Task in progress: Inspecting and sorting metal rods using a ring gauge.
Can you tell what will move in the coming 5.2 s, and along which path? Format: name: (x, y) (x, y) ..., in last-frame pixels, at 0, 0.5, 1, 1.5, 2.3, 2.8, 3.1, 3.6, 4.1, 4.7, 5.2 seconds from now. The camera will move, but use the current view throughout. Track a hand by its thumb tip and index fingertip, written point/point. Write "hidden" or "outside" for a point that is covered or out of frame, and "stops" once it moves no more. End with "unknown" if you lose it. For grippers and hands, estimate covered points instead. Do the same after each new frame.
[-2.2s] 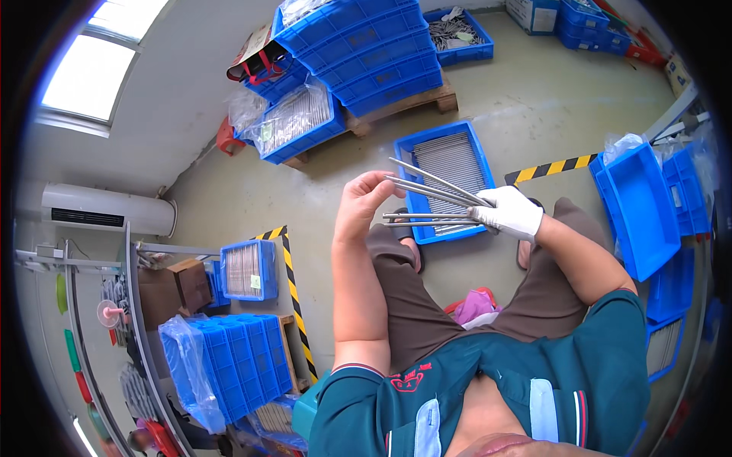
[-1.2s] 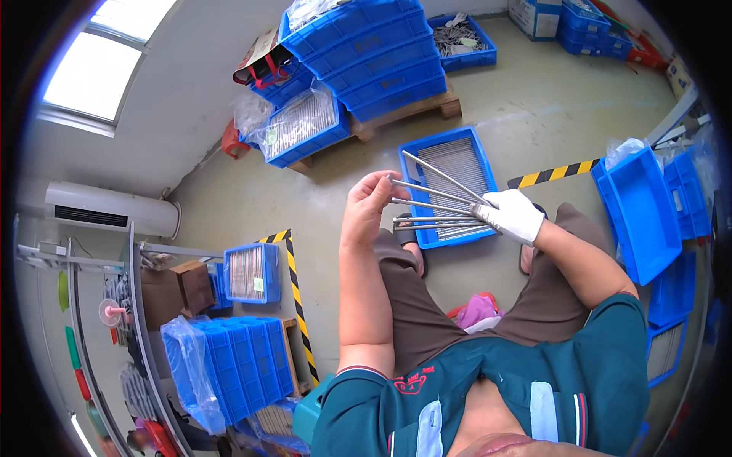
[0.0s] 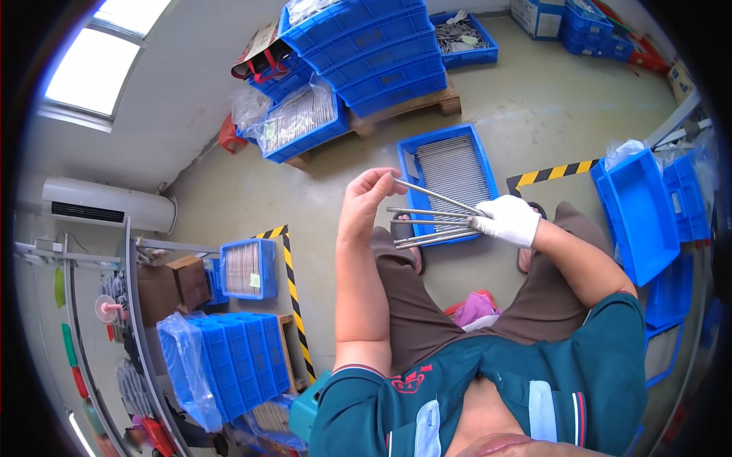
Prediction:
small metal ring gauge: (392, 176) (395, 180) hidden hidden hidden (404, 167) (404, 169) (408, 178) (372, 172) (402, 175) (391, 176)
bunch of metal rods: (444, 216) (442, 221) (467, 169) (465, 204) (461, 168) (462, 170) (460, 169) (457, 171) (459, 170) (456, 175) (456, 178)
left hand: (390, 175)/(398, 172) (397, 185)/(403, 174) (410, 174)/(416, 171) (468, 183)/(455, 183) (417, 186)/(416, 171) (391, 162)/(414, 160) (403, 168)/(418, 164) (411, 180)/(416, 176) (376, 171)/(387, 170) (404, 181)/(406, 170) (388, 179)/(390, 169)
right hand: (469, 222)/(484, 224) (468, 228)/(484, 229) (473, 191)/(475, 205) (476, 182)/(464, 200) (484, 186)/(485, 188) (485, 191)/(489, 187) (485, 189)/(491, 188) (482, 192)/(489, 190) (482, 190)/(491, 190) (483, 192)/(493, 188) (480, 193)/(488, 195)

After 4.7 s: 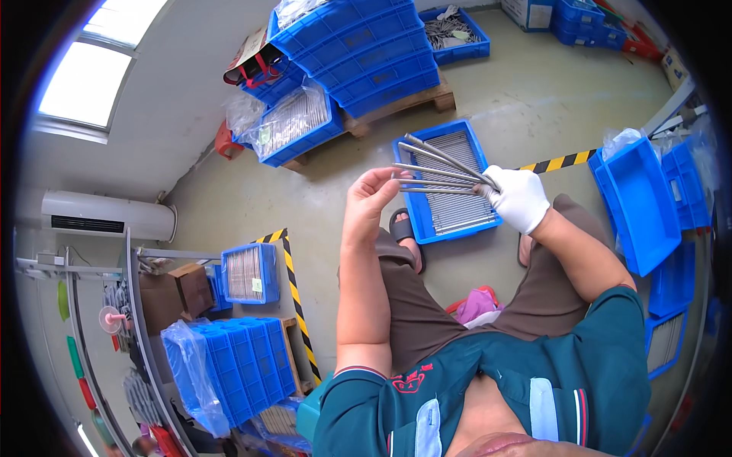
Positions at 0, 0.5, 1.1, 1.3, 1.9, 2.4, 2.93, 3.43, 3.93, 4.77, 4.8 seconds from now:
small metal ring gauge: (396, 175) (385, 176) (391, 179) (392, 181) (391, 178) (393, 181) (387, 184) (390, 182) (394, 187) (415, 173) (411, 174)
bunch of metal rods: (451, 173) (451, 175) (446, 190) (445, 190) (445, 206) (445, 209) (441, 215) (442, 228) (440, 228) (448, 238) (445, 239)
left hand: (398, 181)/(399, 169) (382, 179)/(384, 170) (391, 181)/(395, 174) (395, 184)/(398, 174) (388, 178)/(393, 172) (396, 189)/(399, 175) (389, 190)/(393, 178) (389, 186)/(396, 175) (395, 192)/(400, 183) (406, 163)/(431, 170) (399, 164)/(426, 170)
right hand: (479, 188)/(488, 184) (476, 189)/(484, 191) (475, 195)/(483, 192) (473, 198)/(483, 197) (468, 209)/(483, 212) (468, 210)/(482, 212) (462, 222)/(479, 233) (465, 230)/(483, 236) (464, 234)/(483, 241) (443, 239)/(449, 250) (425, 231)/(435, 243)

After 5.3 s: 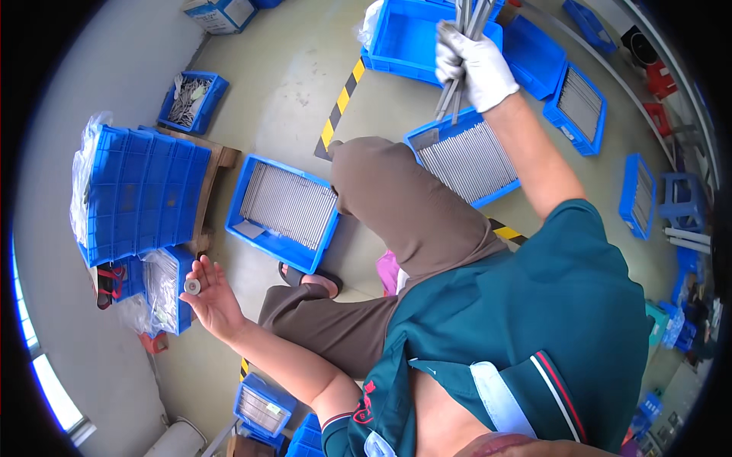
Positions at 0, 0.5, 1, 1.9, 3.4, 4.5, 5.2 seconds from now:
small metal ring gauge: (192, 287) (214, 263) (217, 262) (218, 262) (207, 309) (206, 348) (207, 349)
bunch of metal rods: (463, 55) (477, 158) hidden hidden hidden hidden hidden
left hand: (183, 296)/(192, 274) (201, 272)/(215, 252) (205, 268)/(220, 251) (205, 269)/(220, 251) (198, 321)/(206, 297) (199, 359)/(207, 341) (201, 363)/(208, 340)
right hand: (442, 32)/(446, 45) (466, 149)/(477, 155) (462, 169)/(471, 162) (477, 165)/(478, 166) (282, 130)/(283, 127) (255, 180)/(244, 189) (257, 177)/(261, 174)

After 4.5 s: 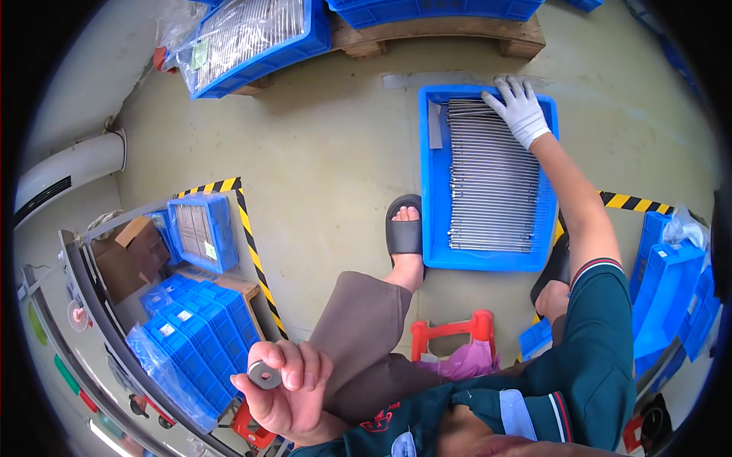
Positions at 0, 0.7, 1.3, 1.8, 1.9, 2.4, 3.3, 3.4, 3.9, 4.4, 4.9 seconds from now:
small metal ring gauge: (265, 374) (287, 415) (301, 420) (322, 413) (331, 412) (323, 424) (422, 418) (434, 416) (494, 400) (486, 397) (479, 395)
bunch of metal rods: hidden (489, 107) (484, 128) (520, 175) (529, 189) (531, 204) (625, 345) (647, 352) (592, 348) (585, 369) (575, 372)
left hand: (232, 375)/(276, 362) (249, 416)/(301, 401) (261, 423)/(317, 406) (281, 411)/(336, 396) (288, 412)/(348, 397) (291, 428)/(347, 419) (431, 353)/(468, 328) (429, 346)/(466, 325) (474, 423)/(516, 377) (485, 413)/(507, 375) (479, 410)/(496, 375)
right hand: (506, 101)/(488, 86) (515, 107)/(516, 108) (508, 136)/(507, 133) (539, 178)/(539, 175) (546, 191)/(546, 187) (553, 212)/(555, 210) (616, 368)/(598, 362) (624, 375)/(607, 368) (590, 374)/(600, 356) (582, 386)/(594, 375) (570, 391)/(579, 378)

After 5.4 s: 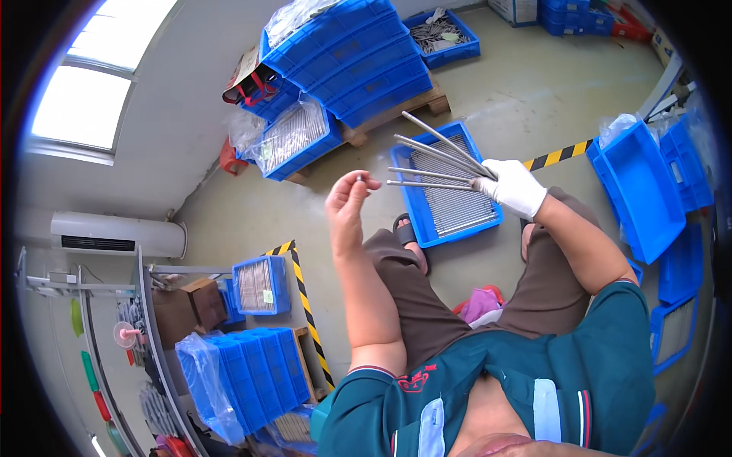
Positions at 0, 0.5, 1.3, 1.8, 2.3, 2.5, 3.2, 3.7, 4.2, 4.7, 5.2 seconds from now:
small metal ring gauge: (360, 179) (385, 178) (366, 176) (383, 189) (343, 184) (378, 184) (385, 189) (380, 186) (385, 190) hidden hidden
bunch of metal rods: (448, 163) (442, 172) (448, 182) (440, 206) (441, 200) (438, 205) (439, 207) (433, 225) (436, 228) (442, 178) (442, 201)
left hand: (364, 182)/(368, 173) (387, 180)/(391, 173) (369, 178)/(376, 172) (384, 193)/(388, 181) (352, 187)/(359, 177) (378, 187)/(384, 176) (390, 198)/(392, 181) (382, 189)/(386, 179) (385, 197)/(390, 183) (409, 177)/(422, 179) (446, 184)/(434, 185)
right hand: (474, 181)/(483, 176) (468, 186)/(479, 181) (473, 192)/(483, 201) (462, 208)/(479, 223) (463, 207)/(479, 222) (462, 207)/(480, 220) (460, 210)/(478, 211) (457, 227)/(479, 230) (459, 233)/(477, 227) (447, 203)/(453, 209) (461, 182)/(449, 218)

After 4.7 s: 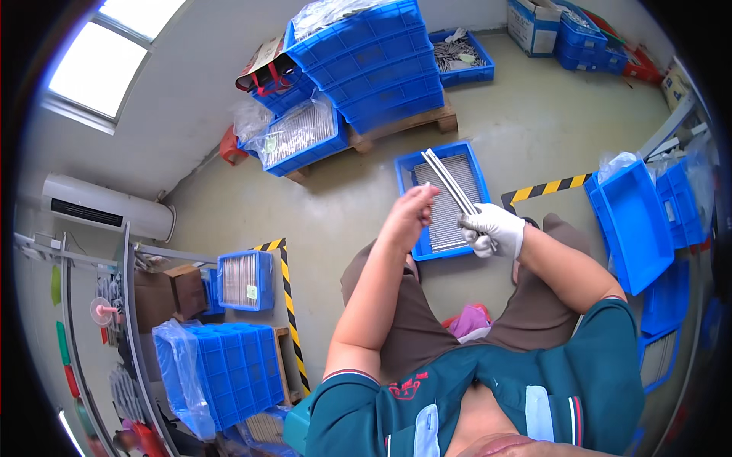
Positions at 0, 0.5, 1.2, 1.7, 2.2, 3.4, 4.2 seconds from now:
bunch of metal rods: (455, 192) (452, 215) (457, 185) (460, 182) (454, 190) (452, 195) (452, 195)
left hand: (421, 187)/(432, 191) (458, 198)/(446, 198) (414, 206)/(414, 190) (386, 178)/(404, 175) (404, 194)/(410, 184) (393, 193)/(399, 186) (407, 204)/(408, 187)
right hand: (457, 217)/(461, 224) (474, 198)/(456, 231) (474, 202)/(478, 214) (478, 201)/(486, 208) (479, 209)/(486, 207) (474, 210)/(484, 212) (472, 211)/(480, 212)

